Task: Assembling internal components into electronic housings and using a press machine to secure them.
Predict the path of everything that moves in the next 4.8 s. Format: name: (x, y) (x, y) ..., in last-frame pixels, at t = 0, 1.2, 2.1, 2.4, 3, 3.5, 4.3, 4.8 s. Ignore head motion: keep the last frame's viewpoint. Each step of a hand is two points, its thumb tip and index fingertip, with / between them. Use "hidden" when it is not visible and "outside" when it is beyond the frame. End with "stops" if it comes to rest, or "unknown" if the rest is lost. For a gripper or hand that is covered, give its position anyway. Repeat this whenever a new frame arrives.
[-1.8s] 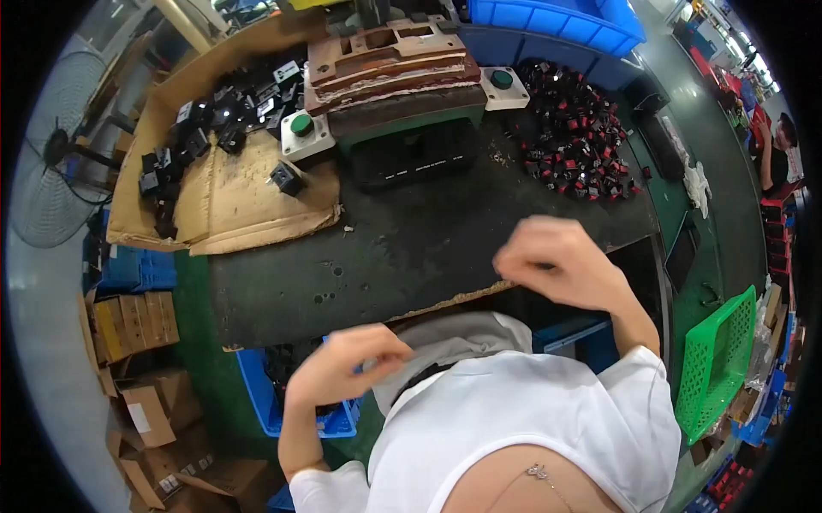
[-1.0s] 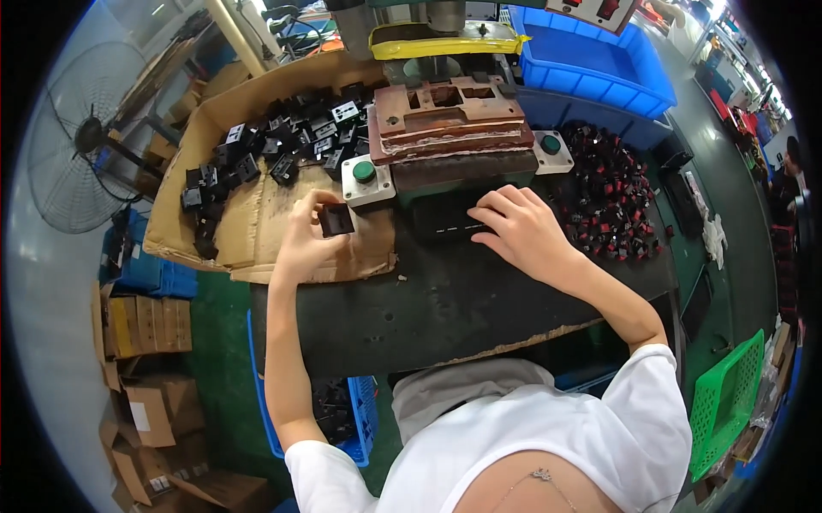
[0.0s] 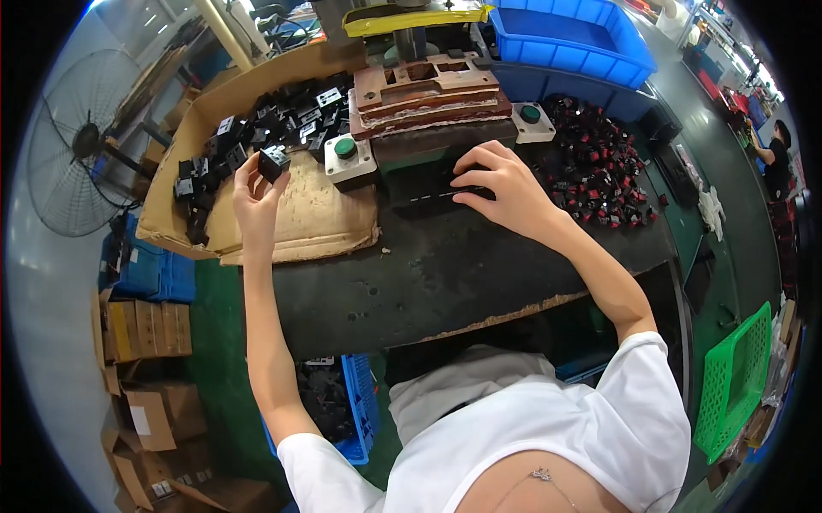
black slotted faceplate: (437, 182) (413, 127) (418, 73) (425, 72) stops
black square power socket: (272, 163) (296, 162) (307, 165) (313, 143) (412, 55) (413, 66) (422, 69) (422, 69)
red rocker switch: hidden hidden hidden hidden hidden (571, 121) (557, 105) (504, 100)
left hand: (284, 174)/(260, 152) (308, 175)/(274, 142) (319, 181)/(300, 149) (311, 162)/(298, 129) (402, 67)/(400, 42) (405, 75)/(407, 54) (352, 126)/(334, 95) (363, 158)/(350, 146)
right hand: (460, 197)/(461, 184) (473, 123)/(442, 113) (436, 74)/(436, 52) (554, 97)/(552, 95) (546, 150)/(545, 129) (555, 130)/(556, 115) (559, 112)/(546, 99) (522, 107)/(513, 90)

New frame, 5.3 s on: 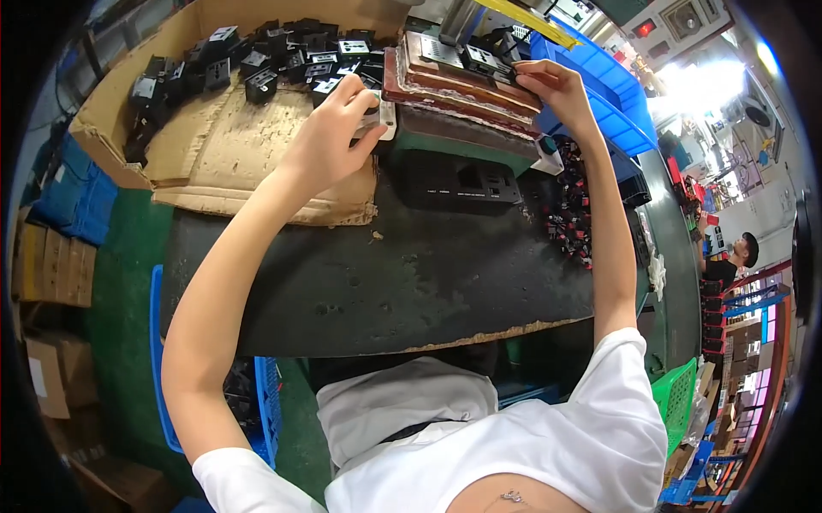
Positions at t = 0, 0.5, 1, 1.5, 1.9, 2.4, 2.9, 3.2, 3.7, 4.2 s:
left hand: (380, 126)/(373, 106) (377, 130)/(373, 108) (372, 116)/(356, 115) (374, 111)/(354, 109) (373, 109)/(354, 106) (375, 109)/(356, 107) (343, 106)/(344, 97) (345, 101)/(344, 98) (378, 108)/(372, 84) (379, 113)/(377, 94)
right hand: (522, 79)/(515, 69) (573, 100)/(564, 105) (543, 132)/(542, 134) (544, 123)/(540, 129) (548, 122)/(541, 125) (547, 121)/(541, 123) (548, 117)/(546, 118) (498, 74)/(501, 57) (467, 73)/(462, 51) (465, 72)/(462, 52)

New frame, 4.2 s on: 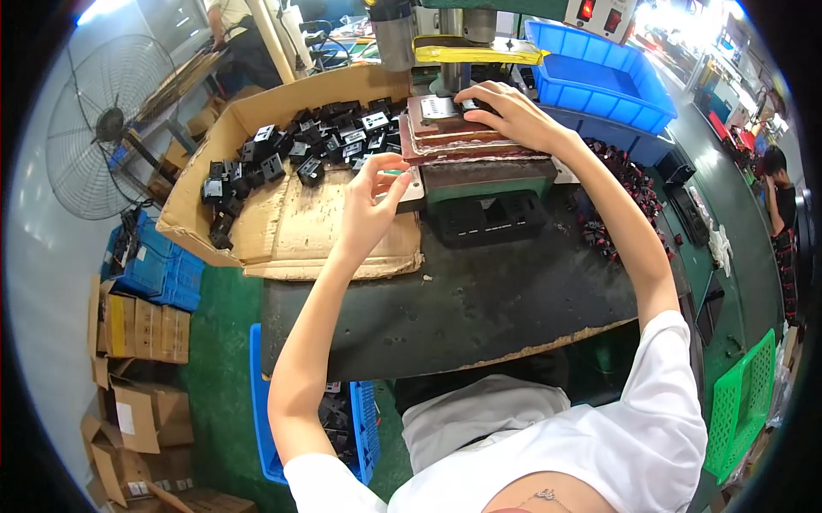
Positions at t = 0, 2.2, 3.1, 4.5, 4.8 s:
black slotted faceplate: (462, 108) (456, 198) (465, 217) (326, 271) (240, 339)
black square power socket: hidden (457, 193) (467, 215) (325, 274) (233, 346)
red rocker switch: hidden (515, 188) (527, 204) (384, 231) (251, 299)
left hand: (406, 177)/(401, 160) (430, 214)/(421, 208) (409, 194)/(428, 187) (337, 287)/(296, 258) (257, 344)/(217, 332)
right hand: (468, 116)/(461, 97) (512, 198)/(522, 190) (526, 199)/(541, 220) (512, 233)/(511, 218) (511, 225)/(510, 211)

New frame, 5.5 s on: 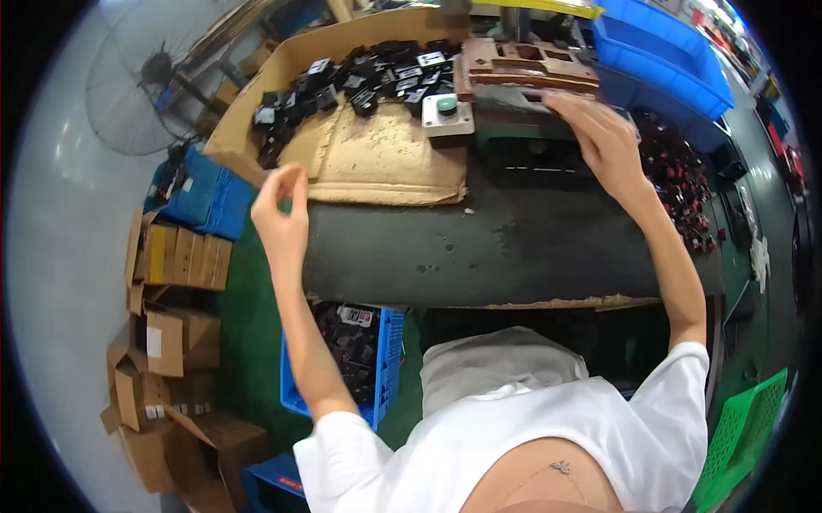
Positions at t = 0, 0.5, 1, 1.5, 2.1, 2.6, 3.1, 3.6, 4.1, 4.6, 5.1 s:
black slotted faceplate: (527, 101) (513, 58) (524, 54) stops
black square power socket: hidden hidden (315, 93) (372, 62) (524, 46) stops
red rocker switch: hidden hidden hidden hidden hidden hidden (689, 119) (660, 94) (636, 92) (570, 51) (565, 49)
left hand: (296, 176)/(292, 168) (322, 112)/(315, 87) (323, 99)/(303, 86) (360, 70)/(351, 47) (504, 49)/(509, 30) (512, 47)/(513, 31) (510, 61)/(509, 37) (436, 97)/(438, 75) (430, 120)/(433, 101) (443, 123)/(444, 97) (443, 126)/(445, 99)
right hand: (573, 116)/(552, 97) (530, 62)/(531, 51) (657, 92)/(651, 89) (664, 142)/(664, 133) (653, 155)/(656, 144) (668, 117)/(668, 107) (668, 105)/(672, 99) (667, 97)/(659, 89) (640, 103)/(638, 84) (574, 54)/(571, 44) (571, 54)/(569, 47)

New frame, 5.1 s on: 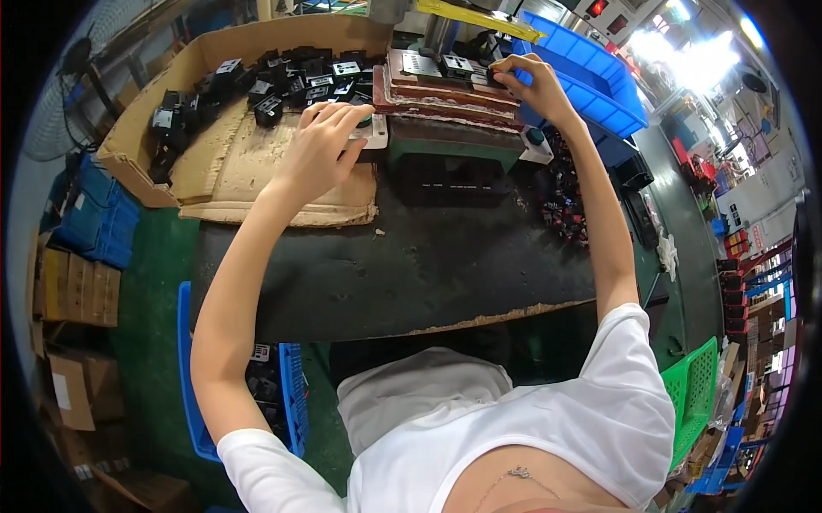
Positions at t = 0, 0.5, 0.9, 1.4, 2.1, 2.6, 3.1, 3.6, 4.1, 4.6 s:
black slotted faceplate: (452, 71) (452, 71) (452, 71) (447, 70) (441, 69) (428, 78) (441, 152) (442, 154) (427, 185) (426, 173)
black square power socket: (457, 65) (457, 65) (457, 65) hidden hidden hidden (428, 146) (423, 144) (425, 180) (423, 175)
red rocker switch: (493, 72) (491, 75) (491, 75) hidden hidden hidden (477, 149) (477, 149) (478, 188) (476, 177)
left hand: (360, 138)/(367, 110) (348, 143)/(362, 117) (332, 140)/(352, 118) (340, 129)/(355, 102) (339, 105)/(332, 106) (355, 97)/(346, 91) (394, 162)/(385, 153) (385, 162)/(385, 150) (383, 141)/(392, 175) (337, 108)/(390, 173)
right hand: (497, 77)/(496, 69) (547, 91)/(545, 103) (542, 114)/(540, 125) (538, 115)/(537, 125) (454, 83)/(453, 59) (431, 102)/(428, 62) (484, 166)/(497, 146) (488, 171)/(504, 148) (488, 169)/(482, 159) (487, 162)/(470, 152)

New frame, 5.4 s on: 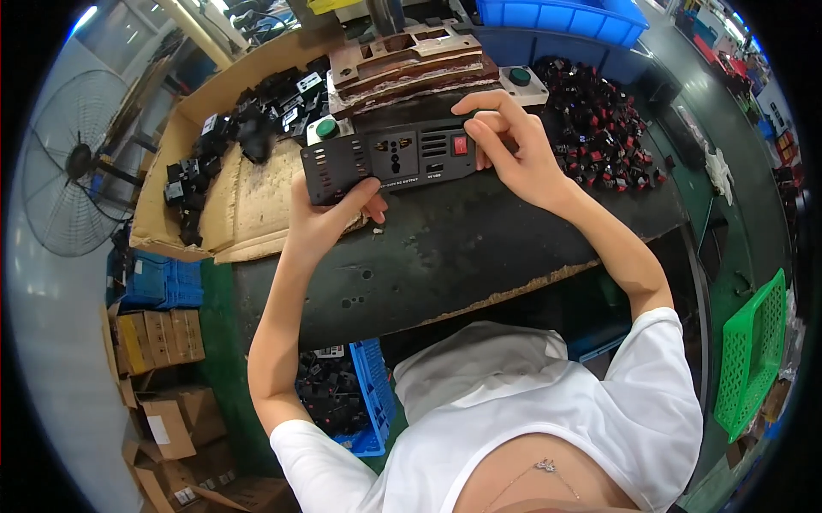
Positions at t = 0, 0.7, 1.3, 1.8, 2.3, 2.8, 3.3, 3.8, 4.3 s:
black slotted faceplate: (390, 158) (216, 246) hidden hidden hidden hidden hidden hidden hidden
black square power socket: (394, 154) (209, 250) hidden hidden hidden hidden hidden hidden hidden
red rocker switch: (460, 145) (222, 193) hidden hidden hidden hidden hidden hidden hidden
black slotted faceplate: hidden (441, 151) (440, 149) (428, 119) (381, 48) (398, 44) stops
black square power socket: hidden hidden hidden hidden (256, 146) (247, 123) (388, 34) stops
left hand: (373, 183)/(375, 179) (219, 282)/(218, 266) (198, 344)/(197, 329) (270, 130)/(248, 143) (267, 143)/(246, 146) (255, 134)/(245, 110) (386, 40)/(383, 18) (403, 51)/(385, 24) (382, 36)/(380, 25)
right hand: (470, 125)/(456, 109) (471, 166)/(464, 150) (470, 162)/(462, 146) (475, 111)/(458, 100) (401, 51)/(403, 45) (522, 48)/(521, 24) (560, 53)/(554, 45) (572, 47)/(565, 44) (585, 60)/(574, 59)

